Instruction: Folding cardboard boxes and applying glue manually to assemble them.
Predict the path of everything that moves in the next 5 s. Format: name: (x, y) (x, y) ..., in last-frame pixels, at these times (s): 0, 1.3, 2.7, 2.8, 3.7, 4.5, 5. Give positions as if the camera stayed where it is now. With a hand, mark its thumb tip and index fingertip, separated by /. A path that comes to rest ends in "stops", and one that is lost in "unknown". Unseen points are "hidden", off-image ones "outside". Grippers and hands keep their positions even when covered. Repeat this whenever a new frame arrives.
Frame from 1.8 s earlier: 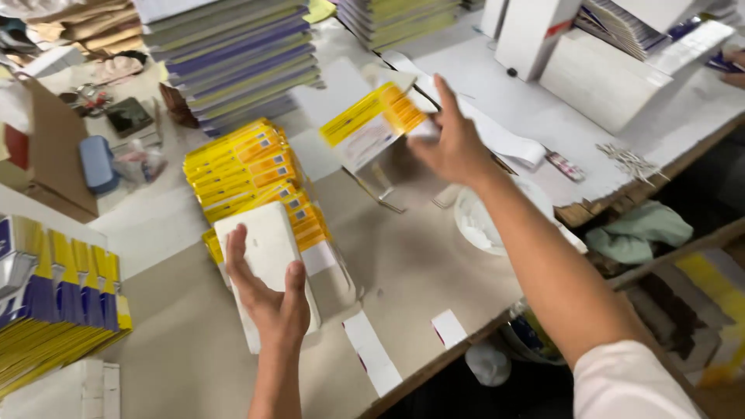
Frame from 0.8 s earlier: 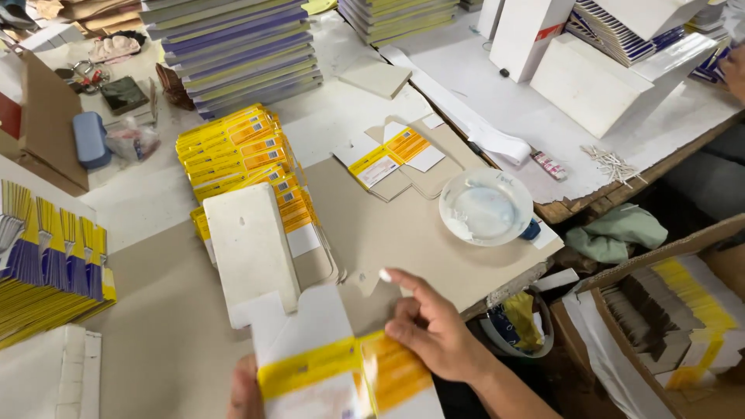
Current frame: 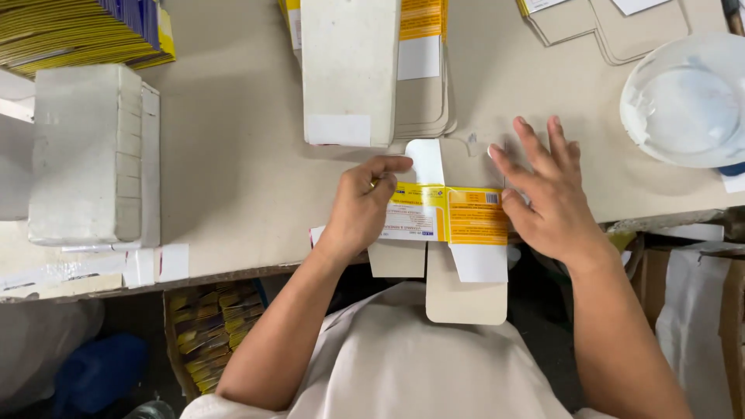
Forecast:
white rectangular weight block: (350, 58) (350, 58) (350, 58) (326, 48) (358, 51) (356, 36) (356, 36)
yellow and orange carton: (440, 216) (473, 233) (493, 210) (507, 151) (427, 0) stops
yellow and orange carton: (588, 9) (588, 9) (588, 9) (588, 9) outside (473, 214) (479, 240)
left hand: (392, 178)/(409, 166) (407, 203)/(390, 133) (411, 172)/(420, 160) (391, 119)/(326, 54) (411, 96)/(317, 10) (430, 194)/(440, 182) (426, 211)/(436, 192)
right hand: (506, 194)/(490, 158) (537, 193)/(613, 126) (552, 209)/(634, 140) (554, 150)/(655, 77) (638, 22)/outside (552, 258)/(585, 162) (529, 223)/(576, 161)

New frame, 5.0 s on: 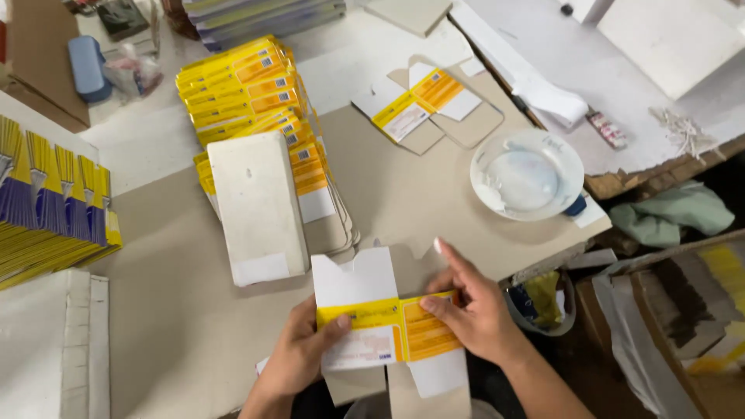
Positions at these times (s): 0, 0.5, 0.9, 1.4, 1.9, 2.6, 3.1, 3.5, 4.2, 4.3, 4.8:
yellow and orange carton: (393, 329) (380, 315) (379, 312) (389, 312) (388, 318) (403, 312) (405, 342) (392, 333) (421, 331) (418, 318) (358, 169)
left hand: (345, 318)/(355, 298) (339, 300)/(341, 269) (331, 290)/(339, 275) (341, 286)/(348, 273) (339, 293)/(344, 275) (331, 303)/(319, 260) (331, 339)/(363, 277) (325, 306)/(336, 277) (358, 353)/(373, 313) (352, 317)/(368, 308) (302, 201)/(211, 163)
right hand: (427, 303)/(439, 245) (489, 218)/(491, 179) (490, 219)/(491, 192) (446, 270)/(432, 243) (448, 281)/(435, 262) (422, 290)/(424, 255) (451, 316)/(465, 262) (470, 324)/(506, 282) (476, 302)/(517, 257) (466, 296)/(514, 231) (381, 153)/(407, 90)

